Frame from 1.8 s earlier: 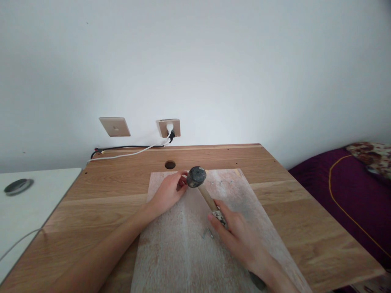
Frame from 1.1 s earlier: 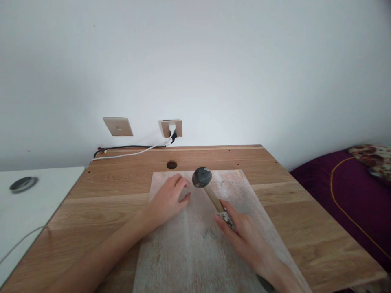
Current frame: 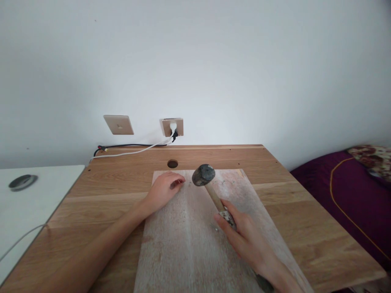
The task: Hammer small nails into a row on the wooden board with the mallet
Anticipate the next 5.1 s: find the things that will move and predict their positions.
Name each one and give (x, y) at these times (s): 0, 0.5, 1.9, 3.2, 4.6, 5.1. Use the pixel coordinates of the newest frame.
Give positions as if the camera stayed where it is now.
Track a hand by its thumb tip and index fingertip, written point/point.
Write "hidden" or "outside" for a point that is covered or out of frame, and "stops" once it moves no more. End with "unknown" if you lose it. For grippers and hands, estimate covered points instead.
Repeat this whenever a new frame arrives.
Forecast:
black-headed mallet with white handle: (218, 203) (207, 203) (217, 205) (239, 219) (245, 221) (245, 221)
pale wooden board: (206, 230) (206, 230) (206, 230) (206, 230) (229, 220) (274, 213)
left hand: (181, 183)/(185, 185) (180, 184)/(184, 176) (174, 184)/(178, 185) (172, 185)/(177, 178) (180, 255)/(193, 223) (258, 250)/(256, 223)
right hand: (216, 213)/(213, 205) (205, 211)/(202, 199) (215, 215)/(212, 207) (237, 231)/(227, 232) (274, 242)/(268, 220) (339, 237)/(325, 221)

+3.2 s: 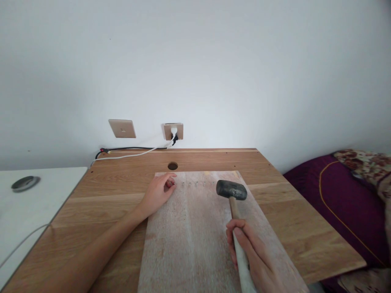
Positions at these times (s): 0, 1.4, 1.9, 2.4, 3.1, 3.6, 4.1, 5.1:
black-headed mallet with white handle: (235, 216) (242, 219) (242, 219) (242, 219) (205, 223) (219, 223) stops
pale wooden board: (206, 231) (227, 219) (268, 211) (239, 210) (195, 223) stops
left hand: (173, 186)/(177, 179) (180, 252)/(193, 221) (253, 244)/(251, 220) (217, 232)/(214, 219) (164, 206)/(169, 195) (162, 183)/(169, 180) (166, 179)/(169, 186) (179, 165)/(174, 176)
right hand: (233, 226)/(225, 229) (268, 238)/(262, 218) (325, 232)/(314, 218) (305, 239)/(291, 227) (205, 238)/(196, 226) (222, 231)/(212, 219) (216, 173)/(214, 179) (204, 176)/(199, 181)

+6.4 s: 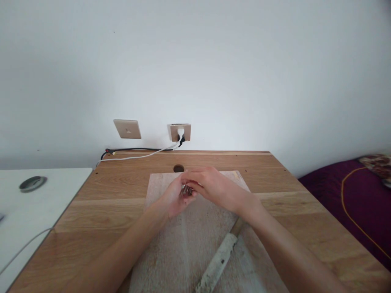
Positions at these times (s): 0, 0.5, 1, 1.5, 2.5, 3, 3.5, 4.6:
black-headed mallet with white handle: (232, 236) (232, 236) (232, 236) (232, 236) (232, 236) (232, 244) (209, 238) (138, 192)
pale wooden board: (200, 232) (200, 232) (202, 233) (165, 231) (178, 233) (202, 232) stops
left hand: (196, 173)/(192, 184) (216, 216)/(213, 218) (154, 232)/(152, 220) (91, 249)/(89, 239) (115, 282)/(117, 253) (199, 283)/(203, 260) outside/(200, 265) (137, 204)/(138, 202)
right hand: (189, 181)/(182, 187) (238, 210)/(229, 203) (280, 249)/(275, 234) (233, 245)/(226, 229) (244, 246)/(235, 237) (286, 256)/(277, 243) unknown

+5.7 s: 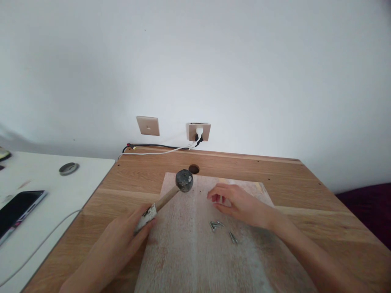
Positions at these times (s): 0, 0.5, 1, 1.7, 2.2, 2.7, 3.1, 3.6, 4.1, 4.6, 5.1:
black-headed mallet with white handle: (160, 203) (157, 200) (159, 204) (165, 198) (163, 200) (175, 201) (173, 199) (170, 199) (173, 200) (185, 203) (183, 201)
small metal nail: hidden (204, 195) (193, 189) stops
small metal nail: hidden hidden hidden hidden hidden hidden hidden (218, 224) (218, 224) (218, 224) (212, 212)
left hand: (153, 219)/(153, 213) (154, 216)/(155, 209) (155, 218)/(157, 213) (159, 214)/(160, 208) (158, 215)/(160, 210) (168, 216)/(170, 206) (167, 214)/(168, 205) (165, 214)/(165, 208) (168, 215)/(169, 207) (178, 217)/(179, 208) (179, 215)/(179, 207)
right hand: (217, 204)/(210, 202) (210, 202)/(205, 202) (195, 191)/(194, 192) (196, 234)/(193, 240) (203, 191)/(199, 192) (209, 195)/(207, 186) (211, 227)/(212, 231) (216, 189)/(212, 190) (210, 192)/(205, 192) (219, 198)/(217, 193) (220, 214)/(217, 219)

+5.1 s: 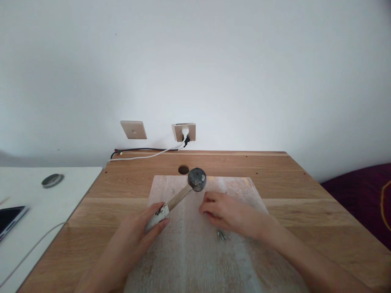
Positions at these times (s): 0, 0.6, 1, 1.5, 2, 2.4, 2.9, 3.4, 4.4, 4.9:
black-headed mallet with white handle: (172, 203) (172, 202) (183, 203) (185, 197) (183, 197) (185, 199) (199, 202) (206, 194) (210, 199) (208, 196)
small metal nail: (201, 212) (206, 191) (207, 192) (207, 192) (207, 192) (207, 192) hidden hidden hidden hidden
small metal nail: hidden hidden hidden hidden (215, 235) (215, 235) (215, 235) (215, 235) (215, 235) (227, 218)
left hand: (167, 218)/(168, 210) (166, 217)/(168, 207) (176, 217)/(179, 210) (177, 211)/(178, 202) (176, 211)/(177, 203) (178, 213)/(178, 206) (189, 217)/(191, 213) (196, 209)/(197, 201) (199, 213)/(202, 209) (198, 210)/(199, 203)
right hand: (209, 213)/(206, 218) (209, 192)/(205, 193) (217, 196)/(214, 191) (224, 239)/(224, 245) (224, 192)/(220, 193) (218, 192)/(213, 193) (229, 195)/(229, 190) (228, 231)/(225, 237) (241, 207)/(236, 206) (233, 223)/(230, 228)

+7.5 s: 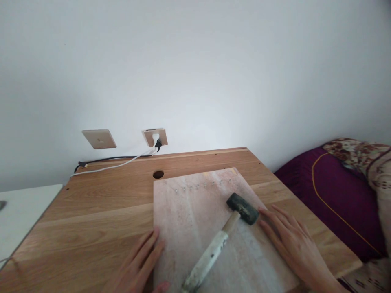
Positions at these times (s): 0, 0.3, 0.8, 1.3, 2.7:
pale wooden board: (211, 228) (251, 216) (240, 216) (181, 232) (176, 232)
left hand: (158, 279)/(166, 243) (216, 255)/(215, 224) (204, 246)/(209, 228) (111, 263)/(124, 237) (153, 197)/(152, 199)
right hand: (264, 226)/(259, 212) (302, 208)/(296, 202) unknown

